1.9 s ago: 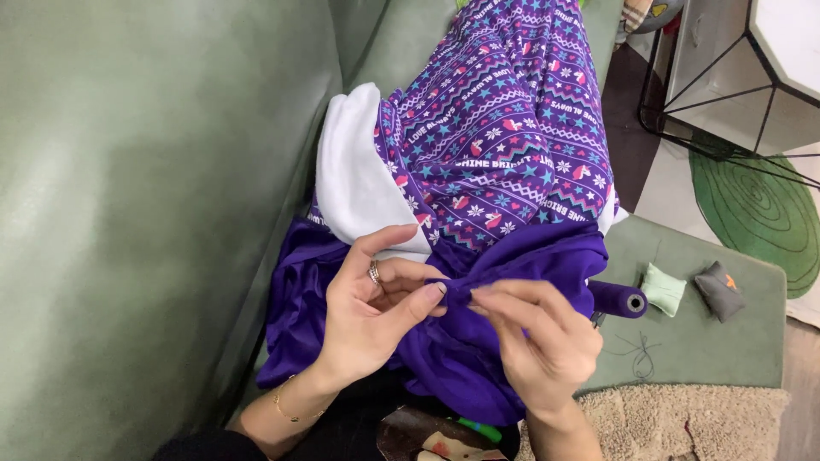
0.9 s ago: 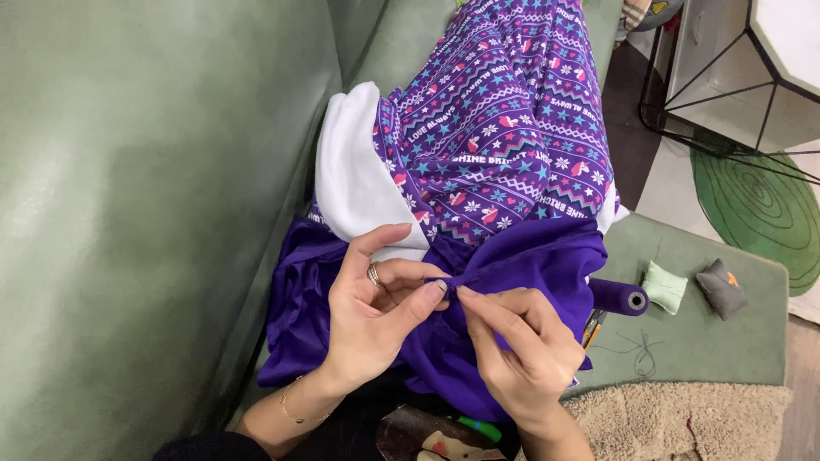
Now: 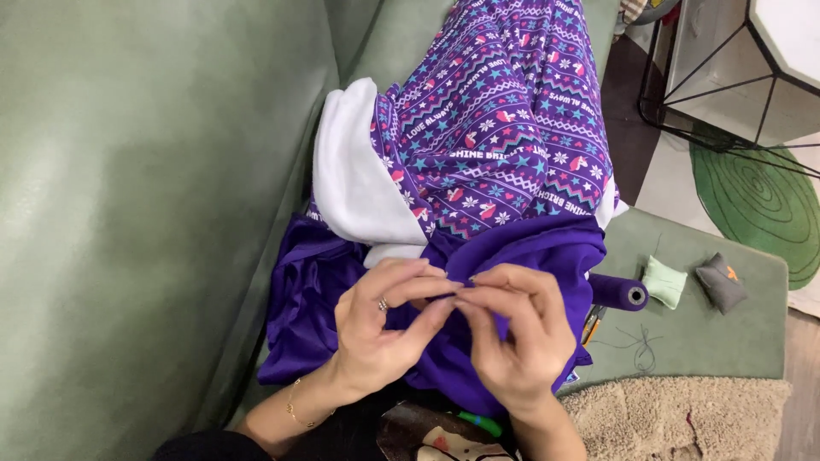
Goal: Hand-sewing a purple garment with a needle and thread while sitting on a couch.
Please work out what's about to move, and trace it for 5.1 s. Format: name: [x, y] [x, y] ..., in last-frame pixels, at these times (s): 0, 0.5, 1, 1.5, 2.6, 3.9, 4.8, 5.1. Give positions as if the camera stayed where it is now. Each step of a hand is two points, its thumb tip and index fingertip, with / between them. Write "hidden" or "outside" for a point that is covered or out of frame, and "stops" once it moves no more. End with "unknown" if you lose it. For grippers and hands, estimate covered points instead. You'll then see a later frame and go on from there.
purple satin garment: [448, 314] [453, 308] [456, 309] [457, 302] stops
sewing needle with thread: [455, 293] [457, 297] [459, 302] [461, 306] [465, 323] [465, 340] [465, 350] [463, 350]
left hand: [448, 297]/[420, 261] [441, 294]/[410, 242] [449, 302]/[417, 247] [456, 321]/[424, 257] [462, 337]/[438, 257] [460, 346]/[441, 265] [464, 356]/[454, 269] [465, 357]/[455, 269]
right hand: [470, 294]/[472, 293] [673, 320]/[683, 313] [683, 313]/[696, 316] [493, 309]/[472, 304] [490, 326]/[477, 321] [475, 355]/[474, 339] [484, 356]/[472, 347] [492, 351]/[470, 350]

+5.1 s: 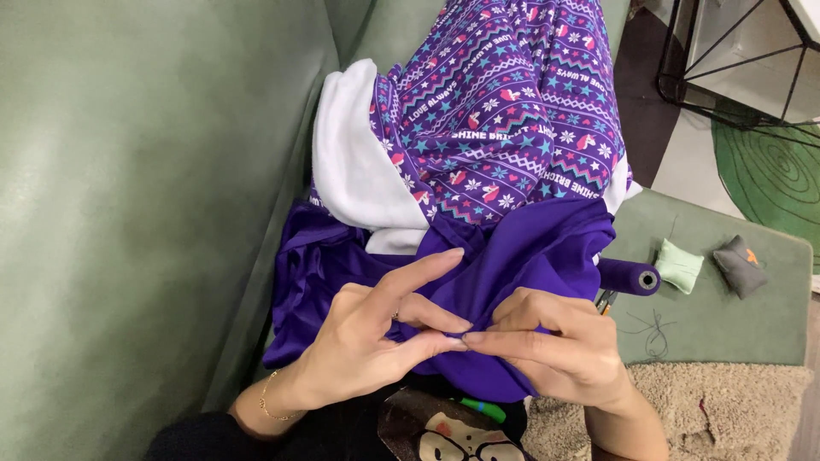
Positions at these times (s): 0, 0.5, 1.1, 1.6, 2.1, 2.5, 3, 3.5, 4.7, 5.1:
purple satin garment: [461, 289] [464, 292] [470, 290] [476, 290] [465, 342] [474, 345] [471, 344] [471, 331] [487, 335] [485, 325]
sewing needle with thread: [461, 338] [462, 340] [465, 338] [482, 313] [490, 287] [534, 274] [558, 264] [511, 310] [491, 285] [515, 267]
left hand: [464, 344]/[453, 256] [461, 343]/[456, 256] [465, 345]/[469, 252] [477, 334]/[490, 218] [488, 329]/[508, 217] [500, 332]/[517, 240] [493, 329]/[528, 241] [500, 311]/[493, 231] [487, 281]/[488, 239] [503, 311]/[508, 227]
right hand: [490, 339]/[468, 338] [467, 356]/[468, 338] [491, 344]/[473, 341] [491, 326]/[486, 312] [502, 276]/[503, 278] [548, 274]/[571, 276] [601, 249]/[602, 266] [520, 311]/[523, 309] [513, 287]/[509, 289] [691, 269]/[712, 272]

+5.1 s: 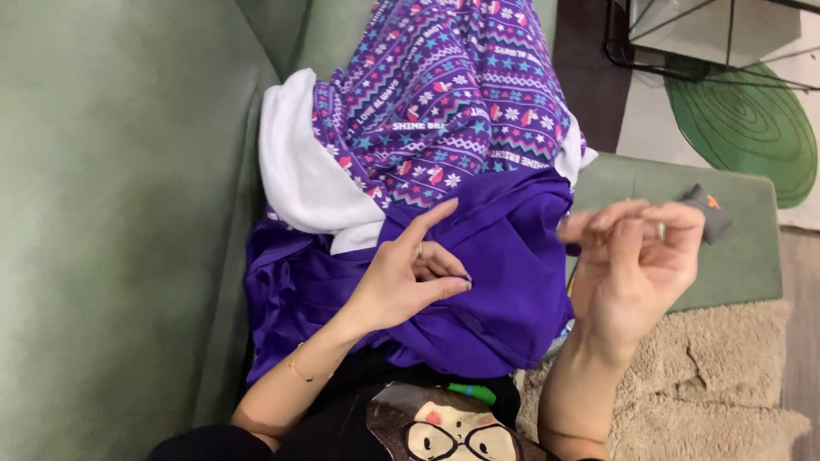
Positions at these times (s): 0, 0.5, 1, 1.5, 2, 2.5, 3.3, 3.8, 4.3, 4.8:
purple satin garment: [442, 301] [480, 271] [502, 296] [464, 303] [452, 302] [460, 300] [484, 307] stops
sewing needle with thread: [469, 242] [493, 219] [515, 199] [515, 199] hidden hidden [473, 214] [494, 234] [486, 222] [512, 245]
orange thread snips: [581, 272] [581, 272] [580, 275] [511, 294] [491, 291] [546, 300] [643, 315] stops
left hand: [466, 287]/[460, 205] [473, 294]/[482, 290] [481, 263]/[487, 264] [485, 262]/[493, 264] [483, 263]/[489, 265] [480, 258]/[484, 262] [471, 217]/[478, 206] [498, 243]/[504, 228] [493, 229]/[500, 219] [504, 251]/[509, 244]
right hand: [626, 214]/[643, 213] [554, 210]/[554, 202] [572, 283]/[587, 285] [527, 287]/[502, 313] [498, 283]/[498, 321] [604, 263]/[583, 275] outside/[595, 435] [491, 266]/[530, 251] [488, 254]/[505, 232] [527, 248]/[521, 249]

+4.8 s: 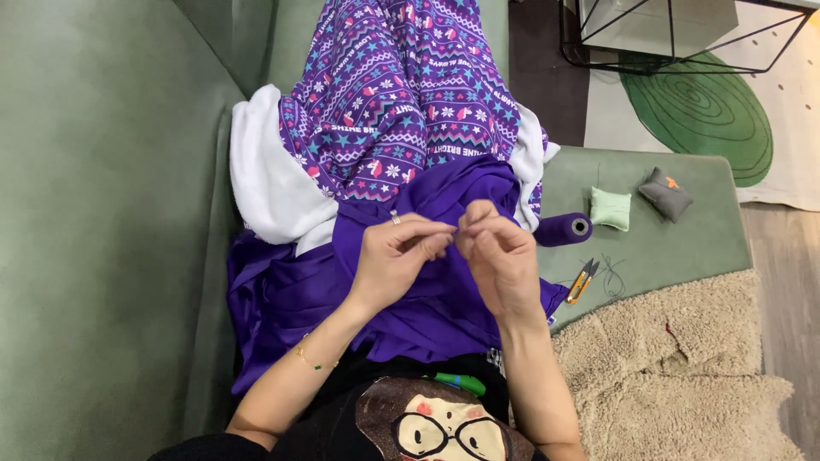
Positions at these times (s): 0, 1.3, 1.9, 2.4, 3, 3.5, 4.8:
sewing needle with thread: [456, 230] [449, 247] [447, 269] [451, 233] [409, 229] hidden [531, 209]
left hand: [448, 237]/[452, 229] [434, 225]/[442, 228] [432, 213]/[439, 218] [406, 194]/[416, 197] [384, 186]/[392, 188] [366, 178]/[373, 173] [425, 198]/[432, 201]
right hand: [469, 231]/[463, 233] [451, 244]/[469, 253] [449, 262]/[474, 280] [449, 240]/[456, 234] [410, 232]/[412, 228] [450, 233]/[457, 219] [539, 209]/[535, 208]

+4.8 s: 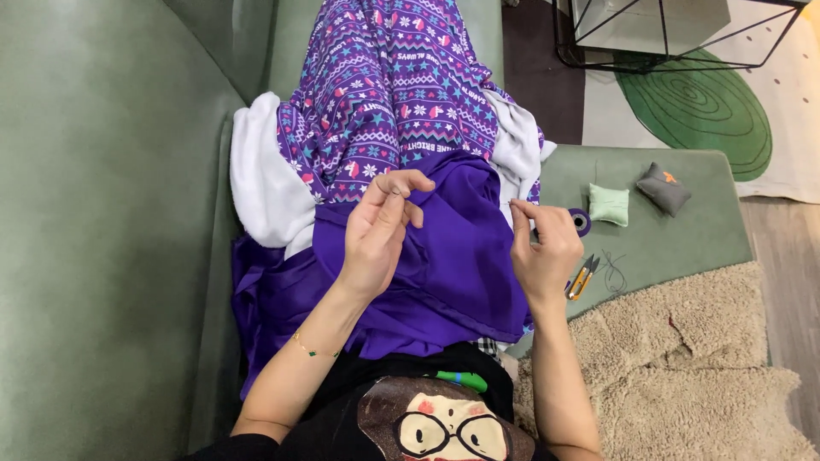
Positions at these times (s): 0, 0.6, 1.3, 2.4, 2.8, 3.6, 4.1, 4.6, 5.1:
purple satin garment: [410, 269] [410, 269] [410, 269] [413, 257] [404, 255] [404, 266] [395, 283] [396, 258] [350, 258]
sewing needle with thread: [511, 204] [545, 203] [600, 218] [601, 220] hidden hidden hidden hidden hidden
left hand: [396, 193]/[404, 196] [440, 222]/[449, 227] [393, 255]/[400, 249] [359, 256]/[358, 254] [333, 236]/[333, 228] [388, 317]/[373, 318] [328, 319]/[313, 313] [207, 201]/[230, 210] [22, 203]/[41, 244]
right hand: [518, 203]/[514, 202] [556, 205]/[553, 202] [603, 219]/[610, 222] [606, 222]/[609, 225] [623, 231]/[634, 226] [389, 308]/[387, 305] [376, 262]/[359, 247] [502, 203]/[498, 210] [550, 179]/[542, 188]

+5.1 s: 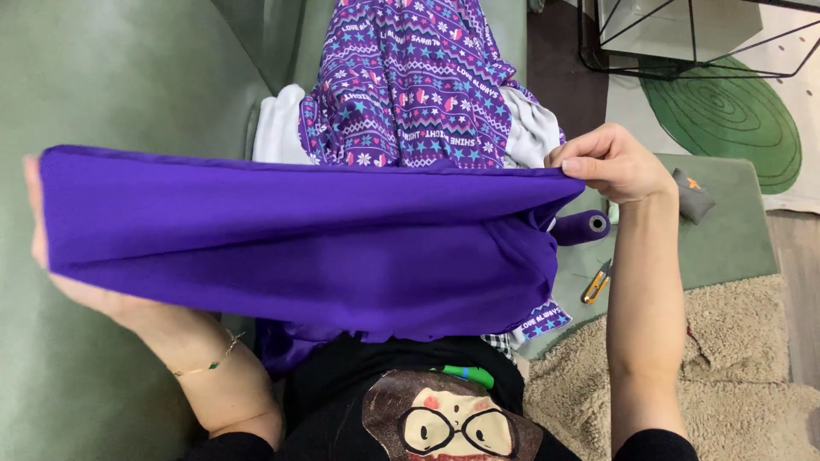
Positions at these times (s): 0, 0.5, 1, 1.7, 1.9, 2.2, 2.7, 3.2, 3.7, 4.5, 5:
purple satin garment: [359, 243] [348, 247] [393, 266] [367, 250] [345, 253] [324, 252] [313, 242] [324, 220] [381, 258] [409, 258] [410, 251]
left hand: [46, 164]/[61, 205] [19, 154]/[34, 156] [460, 180]/[470, 176] [251, 139]/[237, 188] [162, 161]/[157, 201] [58, 142]/[107, 207] [23, 144]/[94, 206] [43, 70]/[109, 114] [391, 162]/[394, 141] [422, 203]/[435, 214] [298, 92]/[303, 90]
right hand: [563, 169]/[555, 179] [574, 146]/[566, 140] [505, 139]/[502, 124] [466, 208]/[453, 189] [463, 209]/[458, 197] [450, 172]/[453, 152] [489, 106]/[491, 137] [485, 84]/[461, 66] [488, 268]/[494, 255] [604, 208]/[619, 218] [655, 218]/[662, 199]

